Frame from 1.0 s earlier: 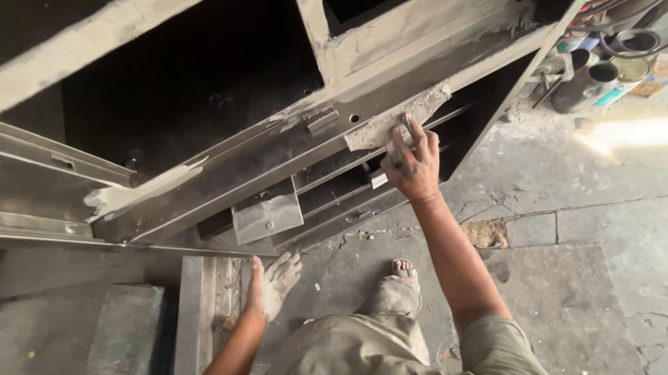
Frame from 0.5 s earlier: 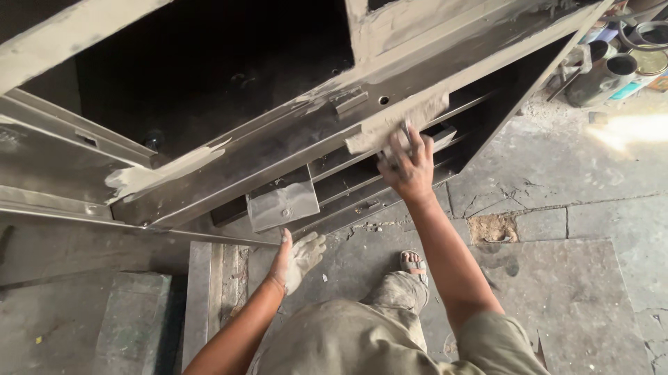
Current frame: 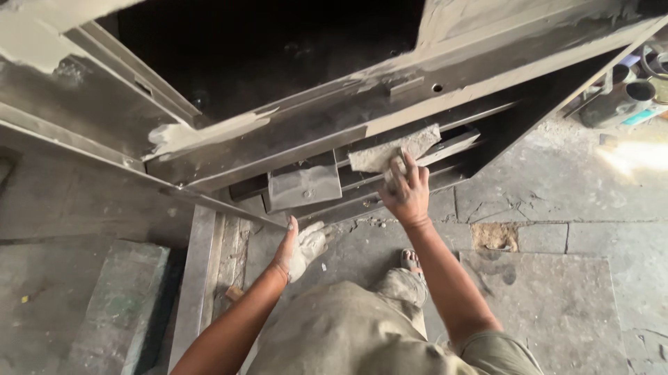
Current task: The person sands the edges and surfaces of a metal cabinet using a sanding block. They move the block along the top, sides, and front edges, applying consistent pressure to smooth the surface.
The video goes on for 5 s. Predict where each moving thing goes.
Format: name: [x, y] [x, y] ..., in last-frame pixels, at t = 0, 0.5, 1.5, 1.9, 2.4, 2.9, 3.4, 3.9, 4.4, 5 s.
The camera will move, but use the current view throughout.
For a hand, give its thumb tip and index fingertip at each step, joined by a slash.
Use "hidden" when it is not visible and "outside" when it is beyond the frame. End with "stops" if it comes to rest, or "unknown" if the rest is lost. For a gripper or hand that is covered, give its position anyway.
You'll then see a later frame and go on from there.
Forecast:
wide flat putty-coated sanding block: [396, 151] [359, 154] [555, 82] [453, 104] [277, 167] [427, 228] [578, 104] [302, 210] [496, 251] [503, 113]
left hand: [292, 205]/[331, 214] [243, 224]/[287, 231] [270, 206]/[315, 217] [262, 216]/[306, 229] [214, 235]/[271, 246] [232, 230]/[287, 231] [282, 232]/[333, 231] [218, 244]/[273, 231] [337, 190]/[379, 191] [380, 178]/[409, 189]
right hand: [378, 176]/[384, 147] [347, 183]/[350, 160] [538, 102]/[552, 77] [444, 139]/[449, 125] [274, 205]/[283, 176] [418, 232]/[427, 212] [548, 100]/[570, 85] [291, 235]/[297, 225] [497, 274]/[467, 252] [487, 154]/[500, 125]

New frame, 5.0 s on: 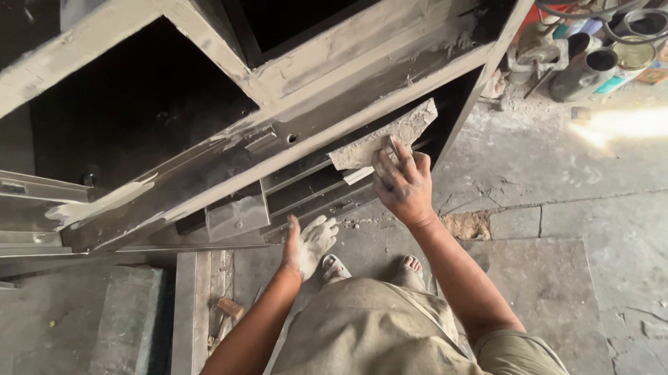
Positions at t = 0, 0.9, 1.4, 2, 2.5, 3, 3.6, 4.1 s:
wide flat putty-coated sanding block: [384, 139] [430, 95] [458, 76] [491, 64] [351, 132] [474, 183] [428, 128] [201, 252]
left hand: [289, 208]/[329, 210] [287, 194]/[322, 203] [308, 190]/[342, 200] [331, 200]/[367, 211] [254, 244]/[299, 243] [243, 250]/[288, 247] [233, 275]/[282, 263] [90, 341]/[143, 303]
right hand: [379, 177]/[379, 153] [413, 129]/[416, 107] [444, 103]/[451, 77] [481, 95]/[486, 73] [344, 162]/[354, 137] [438, 208]/[448, 173] [396, 142]/[417, 123] [190, 277]/[201, 262]

